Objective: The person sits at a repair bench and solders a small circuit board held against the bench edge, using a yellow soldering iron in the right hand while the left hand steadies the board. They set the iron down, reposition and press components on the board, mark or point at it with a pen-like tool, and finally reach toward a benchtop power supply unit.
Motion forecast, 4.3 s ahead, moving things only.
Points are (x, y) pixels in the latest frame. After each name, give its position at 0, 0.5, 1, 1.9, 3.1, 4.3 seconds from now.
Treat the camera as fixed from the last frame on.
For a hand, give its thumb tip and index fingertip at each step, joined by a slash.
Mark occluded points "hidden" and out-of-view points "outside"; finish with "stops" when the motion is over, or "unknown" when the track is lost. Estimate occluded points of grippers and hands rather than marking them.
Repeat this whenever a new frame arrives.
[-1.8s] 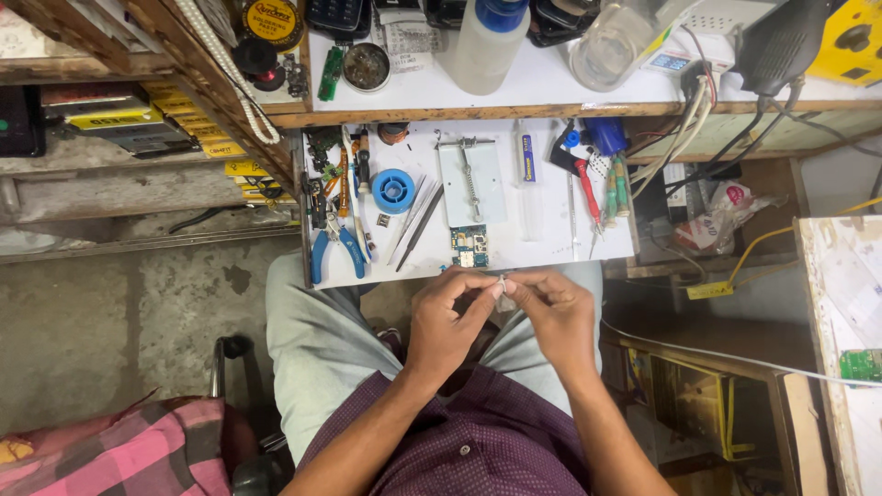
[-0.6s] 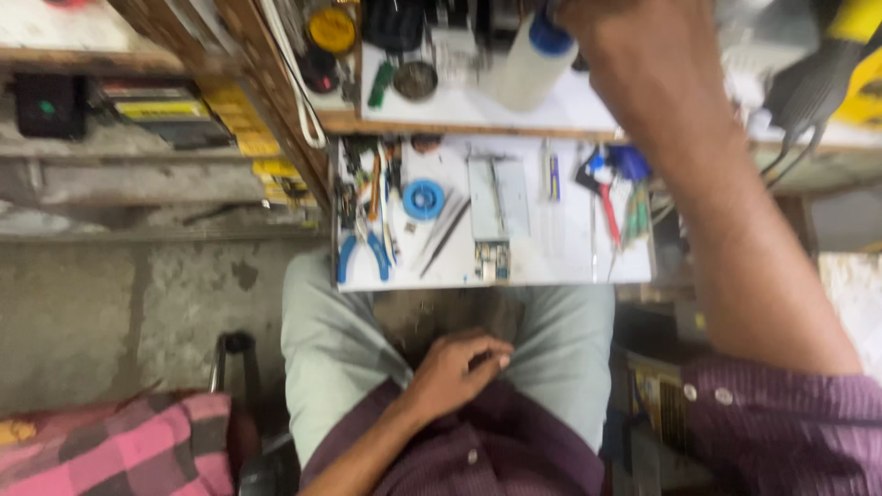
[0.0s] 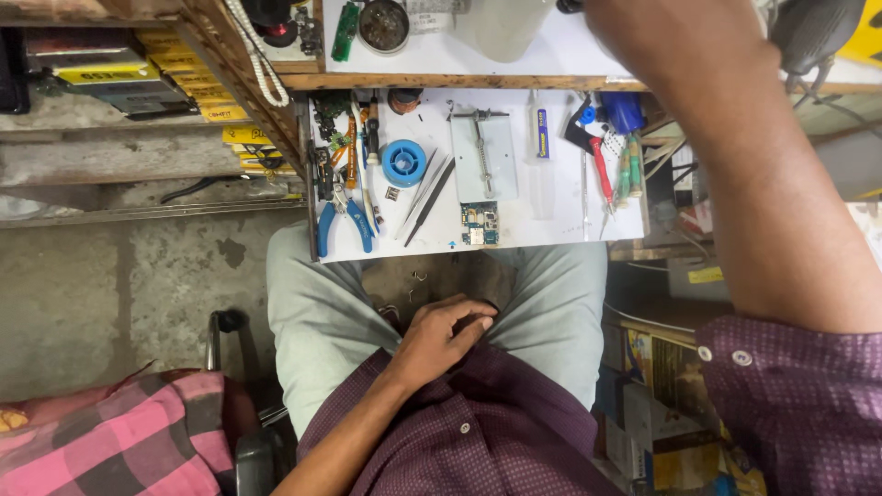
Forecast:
small grey cleaning cloth: hidden (609, 112) (494, 223) (484, 229) (510, 210) (488, 218)
translucent plastic bottle with blue cap: (502, 15) (499, 35) hidden hidden hidden hidden
left hand: (487, 321)/(492, 310) (456, 276)/(454, 256) (470, 237)/(466, 216) (462, 228)/(460, 213) stops

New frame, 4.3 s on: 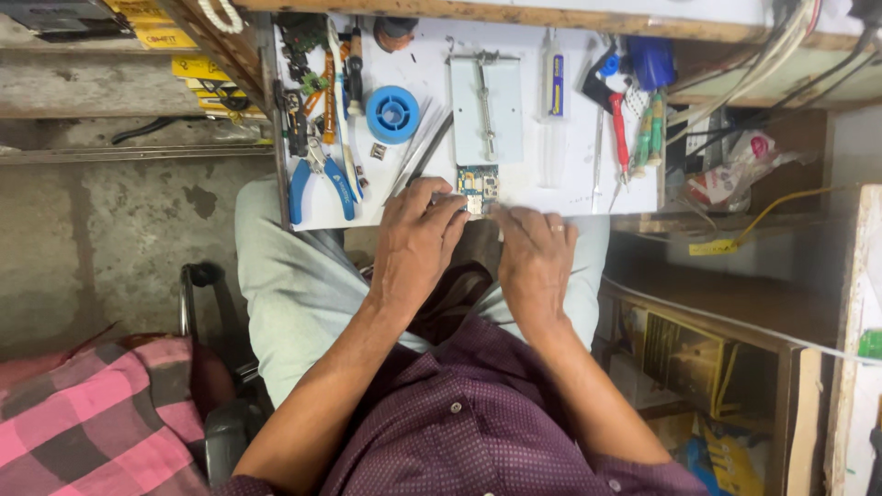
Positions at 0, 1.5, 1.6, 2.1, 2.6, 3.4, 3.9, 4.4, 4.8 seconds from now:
small grey cleaning cloth: (493, 208) (490, 206) (492, 207) (493, 216) (526, 217) (532, 204) (501, 214) hidden hidden
right hand: (510, 229)/(497, 205) (510, 245)/(492, 206) (507, 246)/(490, 207) (514, 261)/(496, 216) (535, 233)/(537, 213) (539, 231)/(529, 208) (517, 233)/(505, 208) (514, 241)/(497, 211) (516, 244)/(496, 212)

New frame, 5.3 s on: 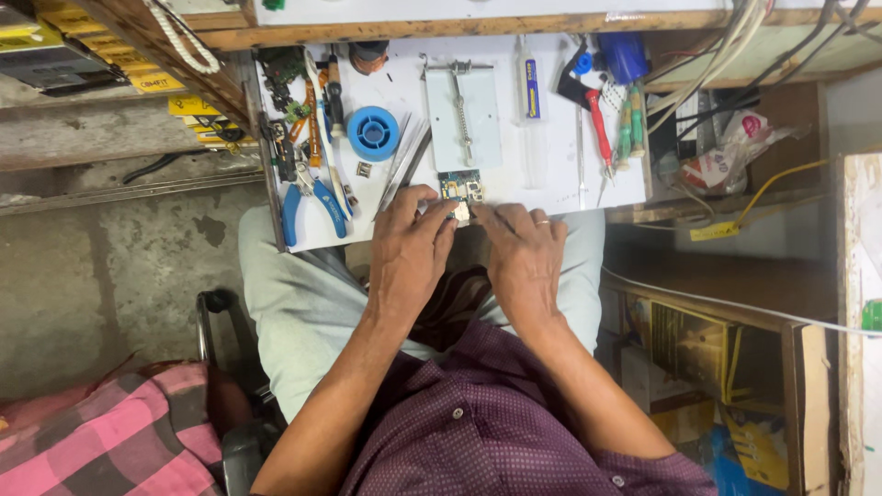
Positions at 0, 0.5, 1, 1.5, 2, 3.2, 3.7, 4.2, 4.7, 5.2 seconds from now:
small blue circuit board: (460, 194) (463, 196) (464, 197) (466, 199) (470, 203) (510, 225) (510, 225) (510, 225) (501, 222) (493, 222)
small grey cleaning cloth: hidden hidden hidden hidden hidden (554, 309) (579, 278) (599, 228) (673, 132) (673, 132)
left hand: (455, 227)/(453, 202) (456, 226)/(456, 204) (457, 229)/(457, 206) (461, 234)/(460, 209) (464, 235)/(464, 212) (542, 189)/(536, 128) (559, 175)/(553, 140) (542, 274)/(534, 248) (529, 253)/(500, 225) (523, 246)/(486, 203)
right hand: (502, 239)/(479, 208) (501, 238)/(480, 209) (501, 246)/(481, 214) (505, 250)/(486, 217) (510, 251)/(490, 220) (561, 298)/(548, 284) (591, 280)/(592, 264) (610, 238)/(615, 234) (620, 180)/(631, 161) (550, 191)/(550, 173)

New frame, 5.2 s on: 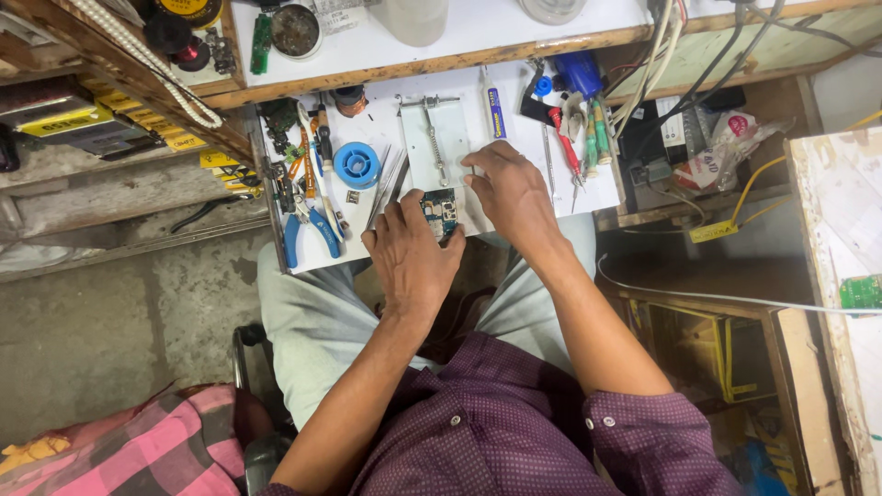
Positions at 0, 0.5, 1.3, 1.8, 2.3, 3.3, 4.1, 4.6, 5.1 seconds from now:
small blue circuit board: (438, 215) (429, 217) (446, 229) (466, 240) (471, 236) (465, 230) (462, 222) stops
left hand: (457, 231)/(415, 194) (443, 240)/(401, 199) (426, 253)/(429, 204) (439, 252)/(457, 210) (428, 190)/(444, 167) (428, 196)/(449, 178) (433, 199)/(436, 197) (431, 216)/(431, 215) (424, 223)/(428, 218)
right hand: (468, 178)/(466, 162) (464, 184)/(455, 161) (475, 220)/(474, 197) (489, 232)/(484, 219) (492, 244)/(494, 236) (484, 243)/(489, 232) (479, 231)/(486, 222) (479, 226)/(486, 218) (474, 225)/(483, 213)

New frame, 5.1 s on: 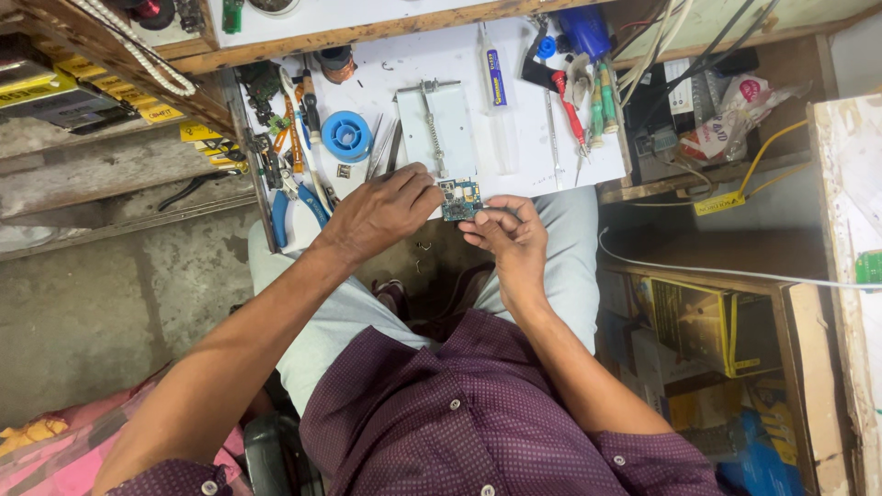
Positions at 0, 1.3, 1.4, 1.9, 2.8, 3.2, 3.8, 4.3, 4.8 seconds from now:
small grey cleaning cloth: (577, 79) (577, 79) (577, 79) (577, 79) (574, 67) (578, 71) (491, 210) (529, 147) hidden
left hand: (421, 199)/(426, 194) (405, 251)/(395, 239) (409, 243)/(399, 232) (419, 262)/(409, 246) (420, 280)/(412, 272) (423, 286)/(416, 278) (461, 230)/(458, 200) (456, 265)/(455, 239) (437, 314)/(438, 294)
right hand: (475, 202)/(484, 188) (500, 229)/(496, 215) (516, 219)/(516, 222) (569, 90)/(576, 82) (544, 66)/(564, 55) (565, 57)/(571, 53) (489, 207)/(483, 199) (510, 150)/(515, 137) outside

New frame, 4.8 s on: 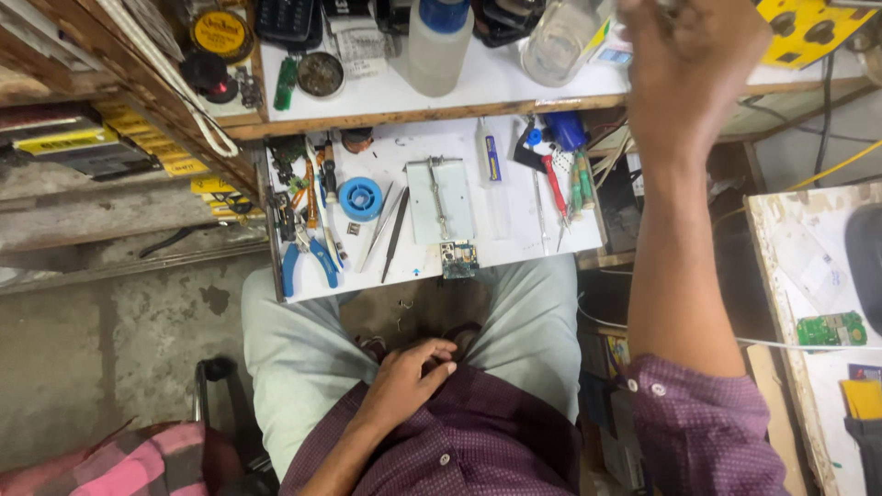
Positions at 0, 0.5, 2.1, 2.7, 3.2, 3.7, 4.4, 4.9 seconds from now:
small blue circuit board: (459, 259) (459, 259) (459, 259) (455, 246) stops
small grey cleaning cloth: hidden hidden hidden (457, 242) (448, 242) (466, 242) (440, 250) (454, 252)
left hand: (452, 368)/(451, 349) (453, 365)/(452, 344) (436, 310)/(431, 289) (435, 262)/(444, 269) stops
right hand: (626, 4)/outside (501, 5)/(474, 4) unknown

